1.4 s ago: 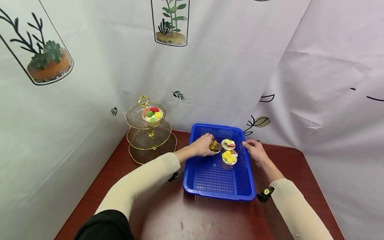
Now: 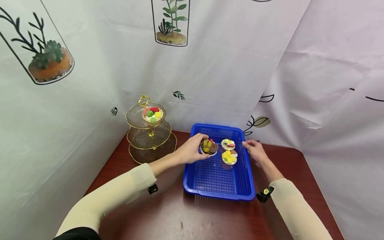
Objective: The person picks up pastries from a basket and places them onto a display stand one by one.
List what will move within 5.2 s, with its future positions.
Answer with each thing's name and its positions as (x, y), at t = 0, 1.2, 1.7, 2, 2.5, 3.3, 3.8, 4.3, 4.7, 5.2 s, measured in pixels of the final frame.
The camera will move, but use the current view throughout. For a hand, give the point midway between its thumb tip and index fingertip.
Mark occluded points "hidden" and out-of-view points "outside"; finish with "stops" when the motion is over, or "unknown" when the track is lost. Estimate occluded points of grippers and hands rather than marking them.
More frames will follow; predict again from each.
chocolate cupcake with yellow fruit: (209, 147) (196, 128) (174, 109) (164, 103) (144, 91) (125, 88) (127, 99) (131, 109) (134, 111) (134, 111)
left hand: (207, 148) (191, 129) (168, 109) (157, 103) (135, 90) (116, 86) (119, 96) (124, 105) (128, 108) (129, 109)

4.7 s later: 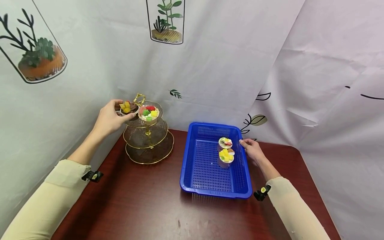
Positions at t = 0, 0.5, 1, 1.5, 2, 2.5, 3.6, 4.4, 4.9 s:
left hand: (123, 107) (124, 107) (121, 107) (119, 106) (120, 101) (127, 99) (152, 106) (172, 118) (184, 130)

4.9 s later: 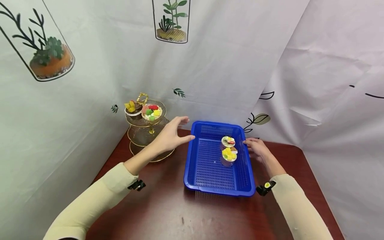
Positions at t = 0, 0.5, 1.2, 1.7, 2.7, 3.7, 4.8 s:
left hand: (188, 128) (201, 142) (212, 153) (217, 153) (226, 153) (228, 154) (228, 160)

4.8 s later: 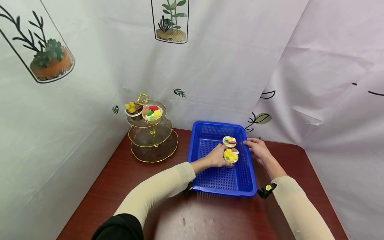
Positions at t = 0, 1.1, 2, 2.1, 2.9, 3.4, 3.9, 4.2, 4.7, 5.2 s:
cream cupcake with yellow mango pieces: (231, 156) (231, 159) (222, 153) (221, 152) (213, 148) (206, 143) (194, 142) (186, 139) (177, 139) (166, 141)
left hand: (229, 160) (230, 160) (220, 155) (219, 155) (210, 150) (204, 146) (191, 145) (183, 143) (173, 141) (162, 143)

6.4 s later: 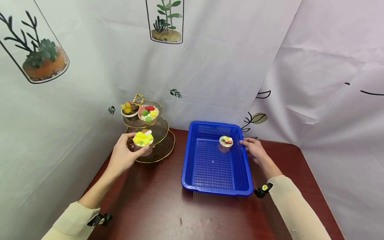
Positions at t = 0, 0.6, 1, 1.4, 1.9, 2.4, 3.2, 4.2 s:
cream cupcake with yellow mango pieces: (143, 140) (142, 138) (141, 137) (141, 136) (138, 134) (137, 131) (136, 128) (135, 129)
left hand: (137, 142) (134, 139) (134, 138) (133, 136) (131, 134) (131, 131) stops

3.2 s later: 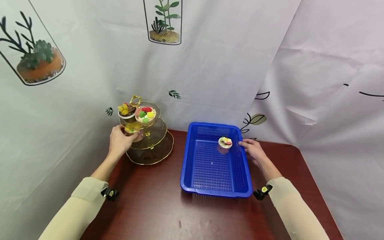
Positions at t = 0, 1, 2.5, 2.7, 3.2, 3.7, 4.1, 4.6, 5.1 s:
left hand: (127, 130) (127, 131) (128, 137) (136, 138) (155, 141) (168, 140) (179, 138) (195, 136) (204, 135)

